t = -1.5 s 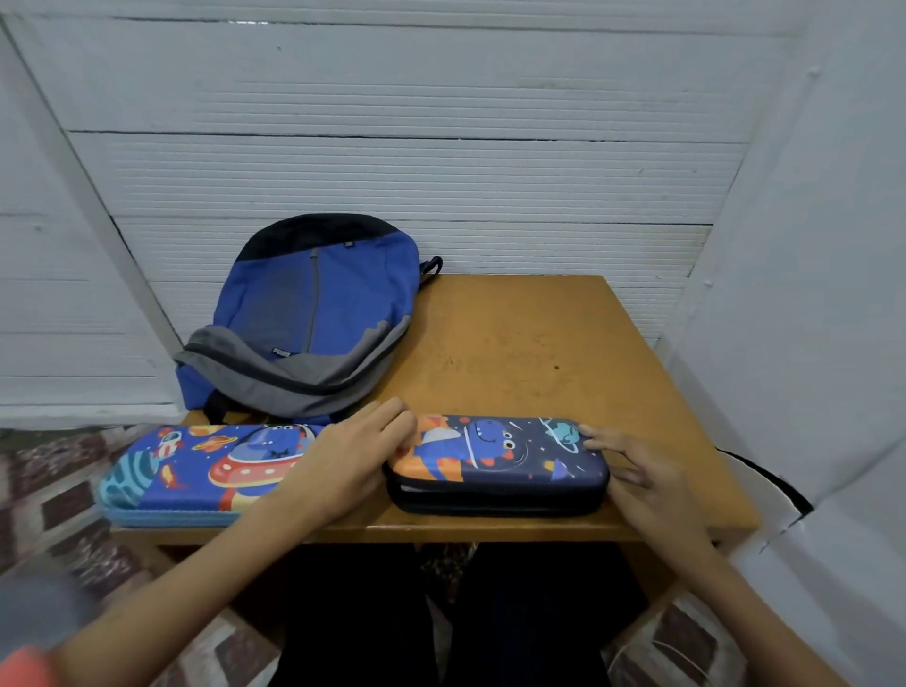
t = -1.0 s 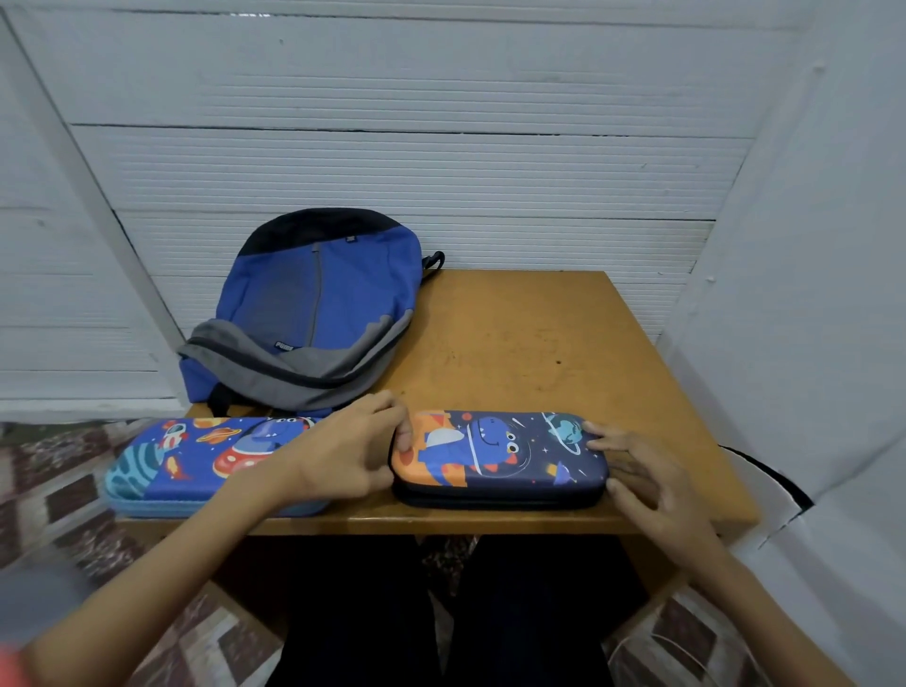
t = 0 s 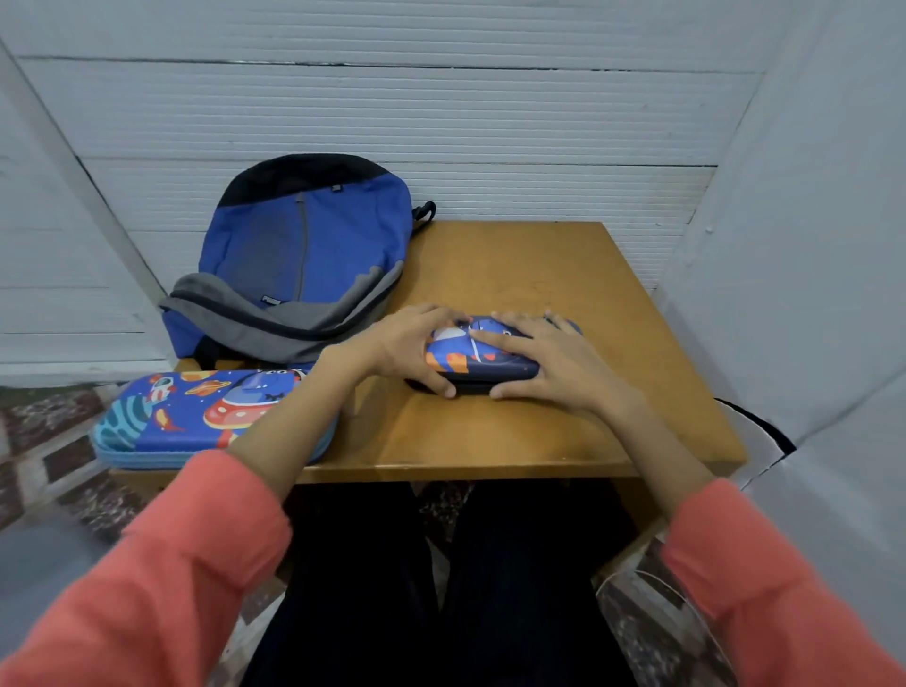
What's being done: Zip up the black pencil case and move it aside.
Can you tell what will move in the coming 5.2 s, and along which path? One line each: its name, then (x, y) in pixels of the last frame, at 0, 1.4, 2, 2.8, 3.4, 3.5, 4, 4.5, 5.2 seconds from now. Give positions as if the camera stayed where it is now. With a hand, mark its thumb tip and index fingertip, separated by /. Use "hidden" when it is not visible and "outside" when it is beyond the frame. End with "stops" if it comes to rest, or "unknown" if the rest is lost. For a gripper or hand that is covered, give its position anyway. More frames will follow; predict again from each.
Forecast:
left hand: (457, 396)/(469, 319) (406, 312)/(426, 314) (391, 319)/(400, 318) (415, 388)/(416, 384) (452, 398)/(443, 403) (450, 398)/(437, 406) (442, 416)/(441, 416) (464, 328)/(464, 311) (464, 335)/(463, 307)
right hand: (489, 389)/(475, 328) (490, 386)/(478, 324) (489, 385)/(477, 325) (489, 384)/(477, 326) (484, 387)/(483, 341) (483, 391)/(480, 380) (446, 381)/(451, 410) (454, 388)/(460, 402) (589, 390)/(602, 406)

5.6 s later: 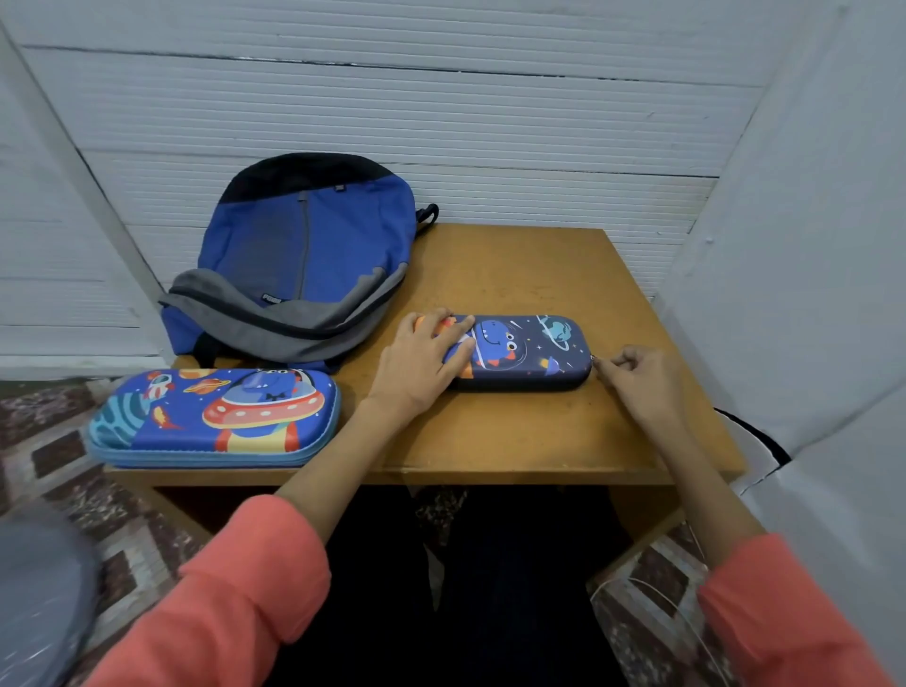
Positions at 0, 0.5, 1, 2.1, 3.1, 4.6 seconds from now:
black dinosaur pencil case: (498, 350) (500, 351) (501, 353) (499, 351) (507, 352) (663, 383)
left hand: (467, 338)/(466, 310) (470, 341)/(468, 310) (472, 343)/(468, 306) (472, 315)/(466, 309) (487, 340)/(476, 318) (654, 385)/(616, 355)
right hand: (597, 360)/(604, 378) (586, 331)/(591, 342) (564, 315)/(556, 312) (501, 374)/(505, 361) (514, 345)/(533, 317) (690, 385)/(698, 349)

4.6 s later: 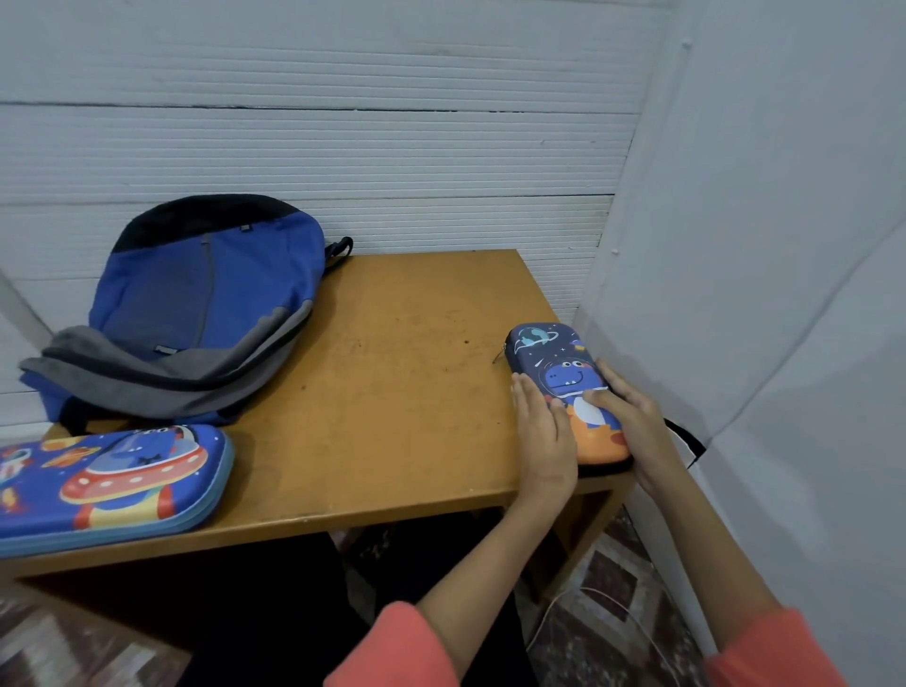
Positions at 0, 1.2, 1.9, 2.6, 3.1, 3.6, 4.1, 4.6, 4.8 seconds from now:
blue spaceship pencil case: (88, 486) (88, 486) (124, 484) (354, 429) (373, 425) (392, 427) (443, 406) (474, 402) (473, 402)
left hand: (551, 398)/(518, 372) (68, 412)/(75, 374) (19, 479)/outside (265, 445)/(244, 432) (303, 397)/(290, 385) (363, 420)/(364, 420) (434, 404)/(425, 418) (464, 398)/(453, 413) (467, 400)/(453, 416)
right hand: (585, 394)/(590, 359) (274, 431)/(297, 396) (195, 455)/(238, 427) (423, 393)/(436, 377) (453, 428)/(487, 408) (432, 386)/(439, 368) (450, 384)/(463, 358) (482, 380)/(506, 355) (486, 381)/(498, 356)

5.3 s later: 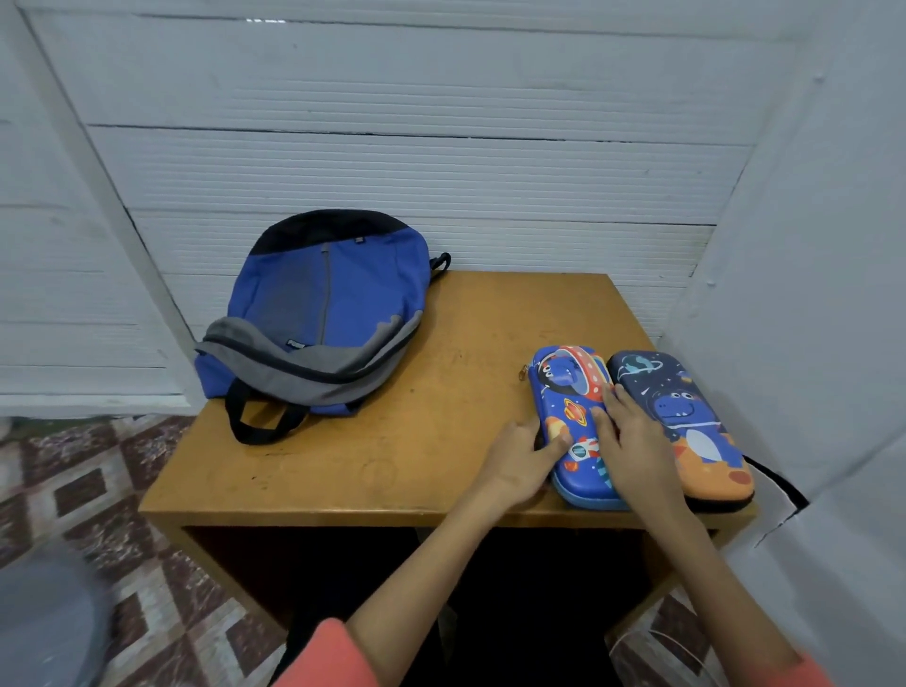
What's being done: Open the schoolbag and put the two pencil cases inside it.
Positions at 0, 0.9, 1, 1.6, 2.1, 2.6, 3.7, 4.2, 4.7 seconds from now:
blue and grey schoolbag: (320, 312) (318, 319) (321, 323) (425, 331) (419, 326) stops
left hand: (574, 430)/(561, 433) (223, 333)/(229, 355) (236, 354)/(240, 365) (349, 378)/(343, 339) (321, 379)/(320, 347) (308, 345)/(320, 339) (318, 426)/(315, 418) (333, 423)/(331, 419) (326, 388)/(326, 404)
right hand: (595, 405)/(606, 380) (361, 338)/(400, 314) (377, 356)/(406, 320) (499, 348)/(510, 313) (396, 364)/(400, 325) (358, 421)/(333, 374) (346, 425)/(346, 384) (330, 460)/(327, 416) (327, 397)/(331, 395)

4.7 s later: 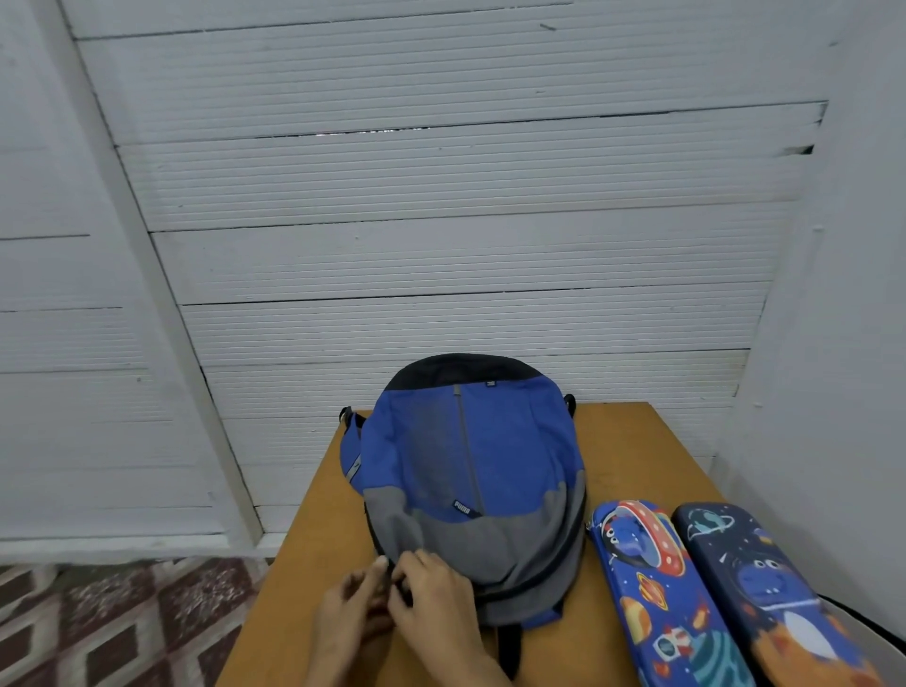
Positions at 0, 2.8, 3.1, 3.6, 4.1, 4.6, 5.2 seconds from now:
blue and grey schoolbag: (470, 486) (459, 510) (459, 517) (458, 517) (457, 511) (460, 517) (455, 521)
left hand: (386, 562)/(386, 580) (420, 608)/(455, 564) (371, 604)/(398, 549) (379, 588)/(393, 562) (373, 565)/(382, 560) (372, 444)/(364, 445) (440, 500)/(422, 469)
right hand: (391, 578)/(394, 576) (559, 544)/(520, 505) (572, 552)/(534, 529) (571, 554)/(542, 540) (573, 547)/(546, 540) (540, 432)/(546, 435) (474, 512)/(480, 472)

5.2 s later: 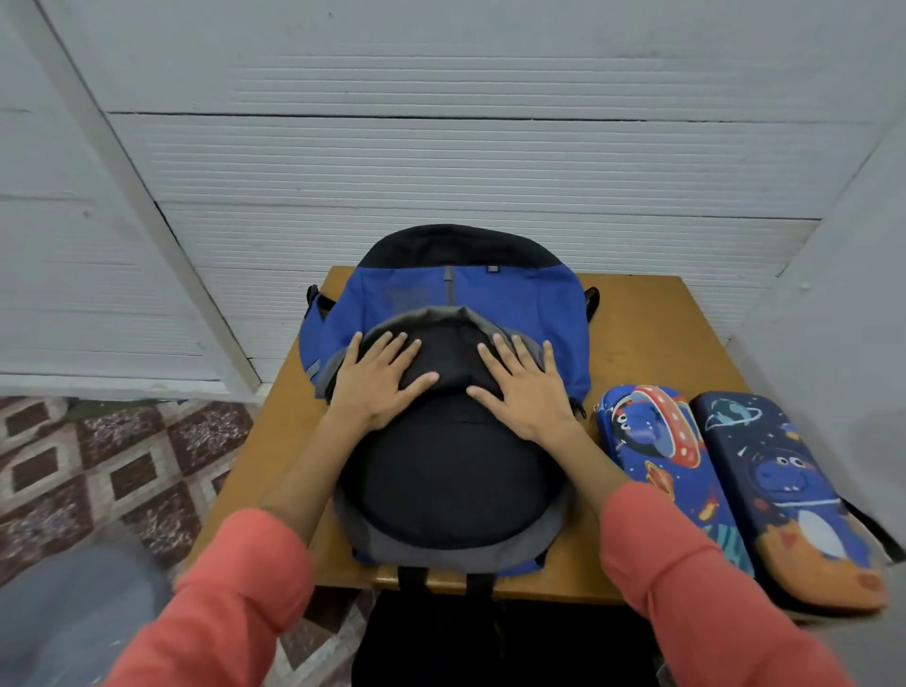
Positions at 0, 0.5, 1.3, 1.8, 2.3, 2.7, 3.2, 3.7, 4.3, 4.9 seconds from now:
blue spaceship pencil case: (671, 475) (671, 475) (671, 475) (671, 475) (655, 474) (655, 476) (651, 472) (650, 471) (651, 475) (512, 464)
left hand: (434, 373)/(416, 337) (435, 381)/(418, 344) (443, 378)/(449, 329) (464, 362)/(469, 329) (472, 344)/(473, 308) (471, 339)/(471, 336) (465, 351)/(468, 346) (463, 355)/(467, 349) (452, 358)/(472, 362) (431, 350)/(482, 337)
right hand: (471, 387)/(481, 344) (470, 390)/(483, 346) (507, 361)/(502, 354) (584, 430)/(598, 370) (620, 570)/(651, 484) (629, 563)/(648, 489) (636, 564)/(644, 487) (627, 564)/(649, 488) (640, 541)/(656, 509) (491, 551)/(498, 508)

